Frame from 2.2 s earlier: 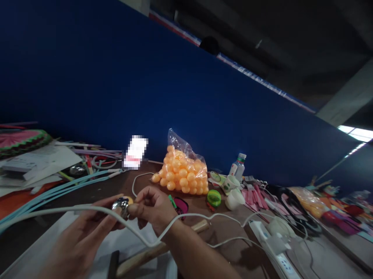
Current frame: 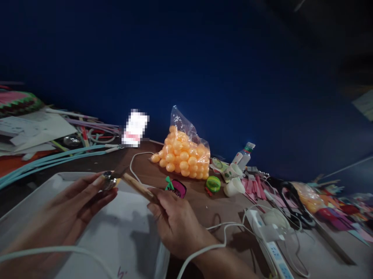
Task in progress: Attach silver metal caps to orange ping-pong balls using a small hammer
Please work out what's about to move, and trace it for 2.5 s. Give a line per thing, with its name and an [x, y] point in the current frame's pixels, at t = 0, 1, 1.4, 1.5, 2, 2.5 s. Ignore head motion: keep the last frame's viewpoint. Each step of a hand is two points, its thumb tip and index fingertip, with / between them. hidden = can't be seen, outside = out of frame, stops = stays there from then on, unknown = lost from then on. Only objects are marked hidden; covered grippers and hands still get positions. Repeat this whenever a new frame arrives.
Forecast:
small wooden-handled hammer: [145, 192] [150, 187] [147, 190] [146, 190] stops

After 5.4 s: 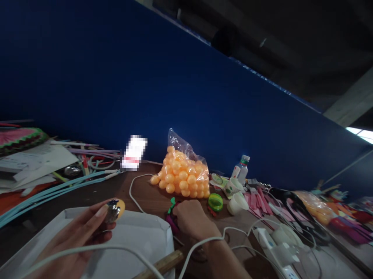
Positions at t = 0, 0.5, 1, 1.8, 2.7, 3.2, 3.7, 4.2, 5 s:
right hand: [179, 215]/[178, 219] [182, 210]/[180, 213] [168, 209]/[166, 206] [124, 209]/[125, 202] [119, 210]/[128, 204] [119, 208]/[122, 207] [117, 211]/[124, 209] stops

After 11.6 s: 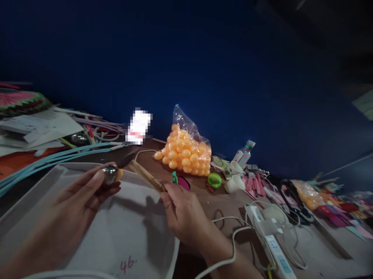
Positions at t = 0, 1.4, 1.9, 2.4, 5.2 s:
orange ball with silver metal cap: hidden [111, 168] [112, 167] hidden [102, 161]
small wooden-handled hammer: [153, 181] [153, 181] [152, 181] [153, 180] [144, 223]
right hand: [163, 197]/[156, 187] [165, 199]/[157, 185] [161, 200]/[155, 184] [164, 197]/[156, 186] [149, 231]/[147, 225]

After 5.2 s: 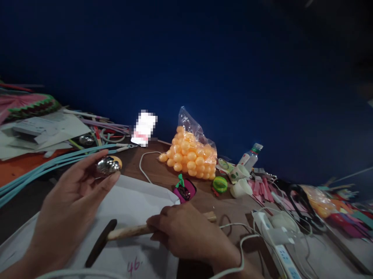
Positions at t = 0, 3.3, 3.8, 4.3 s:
orange ball with silver metal cap: [109, 166] [125, 175] [127, 175] [128, 175]
small wooden-handled hammer: [149, 229] [137, 245] stops
left hand: [126, 172]/[111, 150] [127, 182]/[123, 165] [131, 183]/[128, 162] [134, 183]/[129, 162]
right hand: [154, 237]/[152, 230] [185, 177]/[182, 180] [173, 177]/[173, 172] [153, 172]/[157, 167]

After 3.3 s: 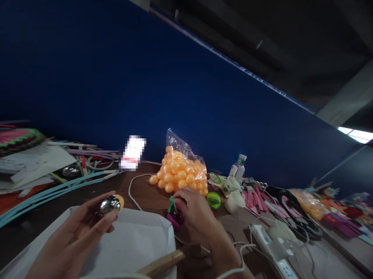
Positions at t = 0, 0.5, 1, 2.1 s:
left hand: [114, 213]/[111, 195] [119, 213]/[116, 191] [122, 213]/[117, 190] [123, 221]/[118, 196]
right hand: [176, 198]/[173, 202] [162, 201]/[162, 195] [140, 199]/[144, 193] [123, 212]/[130, 207]

